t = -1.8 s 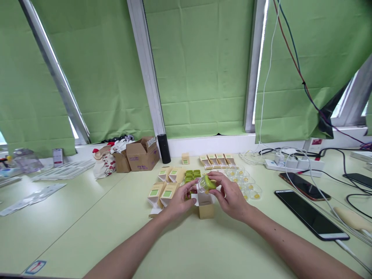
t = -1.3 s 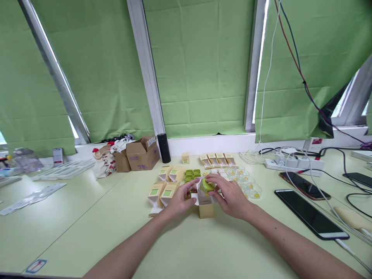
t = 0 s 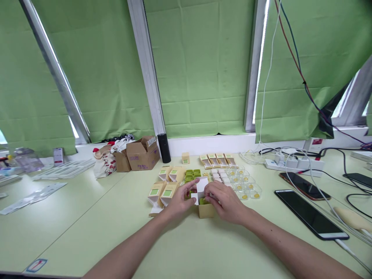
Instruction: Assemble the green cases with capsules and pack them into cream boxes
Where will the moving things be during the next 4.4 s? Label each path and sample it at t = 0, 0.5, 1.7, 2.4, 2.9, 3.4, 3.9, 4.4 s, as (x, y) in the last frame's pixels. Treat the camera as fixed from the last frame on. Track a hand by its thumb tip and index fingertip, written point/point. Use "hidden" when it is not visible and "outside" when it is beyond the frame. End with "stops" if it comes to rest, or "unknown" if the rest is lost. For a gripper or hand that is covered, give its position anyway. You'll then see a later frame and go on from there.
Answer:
left hand: (198, 201)/(200, 179) (198, 198)/(201, 180) (204, 194)/(200, 182) (205, 195)/(200, 182) (204, 195)/(200, 182) (204, 194)/(197, 184) (205, 196)/(202, 189) (206, 196)/(202, 194)
right hand: (210, 197)/(208, 201) (214, 185)/(212, 187) (213, 192)/(211, 182) (213, 194)/(210, 182) (207, 193)/(209, 182) stops

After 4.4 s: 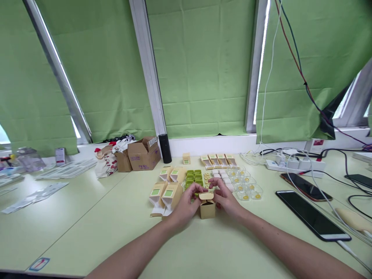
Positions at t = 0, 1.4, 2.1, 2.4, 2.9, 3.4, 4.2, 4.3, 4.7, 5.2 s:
small cream box: (208, 208) (207, 207) (207, 206) (207, 206) (207, 205) (206, 205) (206, 204) (206, 204) (207, 203) (207, 200)
left hand: (207, 196)/(204, 194) (205, 195)/(205, 192) (205, 198)/(205, 192) (206, 200)/(205, 192) (205, 201)/(206, 192) (201, 192)/(201, 189) (194, 187)/(194, 186) (196, 189)/(196, 187) (211, 209)/(212, 197) (208, 200)/(209, 188)
right hand: (209, 194)/(208, 184) (210, 199)/(207, 195) (210, 197)/(207, 189) (210, 198)/(207, 190) (211, 204)/(206, 189) (213, 199)/(208, 184) (217, 197)/(210, 189) (218, 202)/(212, 198) (220, 207)/(216, 207) (219, 206)/(215, 207)

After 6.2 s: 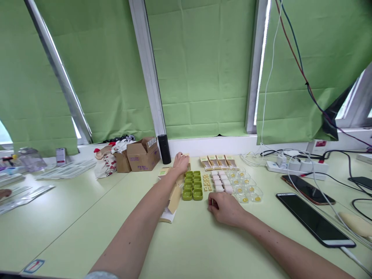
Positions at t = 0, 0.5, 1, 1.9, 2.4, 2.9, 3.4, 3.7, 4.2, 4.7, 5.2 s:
green square case: (198, 195) (198, 195) (198, 195) (198, 195) (198, 195) (198, 196) (201, 196) (204, 193) (205, 190) (203, 189) (204, 187)
left hand: (190, 165)/(189, 159) (186, 169)/(189, 165) (190, 170)/(189, 165) (191, 160)/(195, 156) (193, 194)/(193, 198) (193, 199)/(192, 204) (195, 202)/(195, 205) (197, 200)/(199, 205) (196, 194)/(200, 186) (198, 192)/(202, 183) (200, 191)/(201, 180)
right hand: (213, 209)/(211, 208) (212, 209)/(211, 208) (212, 209)/(210, 208) (212, 210)/(210, 209) (212, 209)/(210, 208) (212, 210)/(210, 208) (211, 202)/(208, 193) (210, 201)/(206, 188) (210, 196)/(208, 182) (209, 192)/(208, 182) (207, 195)/(206, 181)

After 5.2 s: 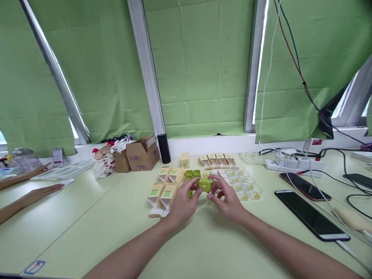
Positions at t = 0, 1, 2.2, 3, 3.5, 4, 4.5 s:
green square case: (205, 185) (206, 190) (198, 182) (197, 181) (200, 184) (202, 186) (203, 186)
left hand: (201, 189)/(202, 179) (197, 194)/(208, 182) (202, 189)/(196, 176) (202, 187)/(195, 175) (203, 191)/(199, 179) stops
right hand: (208, 193)/(207, 179) (207, 193)/(205, 184) (218, 199)/(210, 196) (214, 186)/(208, 187) (212, 180)/(213, 188) (213, 179)/(214, 186) (209, 188)/(210, 185)

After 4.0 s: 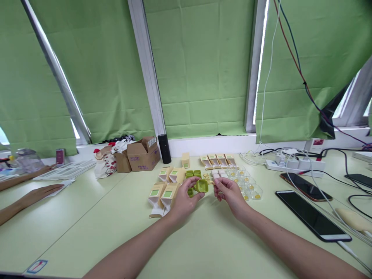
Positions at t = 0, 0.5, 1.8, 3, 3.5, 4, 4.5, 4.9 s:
small yellow ring insert: (212, 183) (209, 186) (209, 192) (208, 191) (207, 190) hidden hidden hidden
left hand: (204, 193)/(201, 180) (204, 193)/(201, 180) (207, 200)/(208, 186) (205, 200)/(207, 185) (206, 196)/(205, 183) (202, 190)/(202, 183) (202, 189)/(203, 192) (204, 189)/(202, 193)
right hand: (213, 179)/(214, 186) (209, 188)/(211, 185) (213, 191)/(208, 194) (212, 193)/(206, 192) (212, 197)/(204, 182) (214, 194)/(207, 180) (214, 195)/(206, 183) (213, 197)/(205, 184)

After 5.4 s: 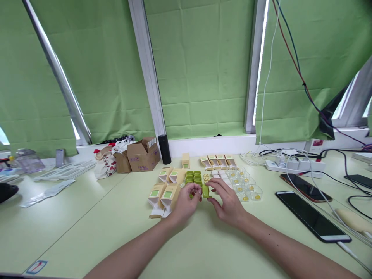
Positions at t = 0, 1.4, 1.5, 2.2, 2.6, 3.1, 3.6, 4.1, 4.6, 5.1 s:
left hand: (204, 189)/(201, 194) (203, 188)/(200, 193) (202, 188)/(200, 193) (203, 188)/(200, 193) (201, 187)/(198, 192) (203, 193)/(202, 183) stops

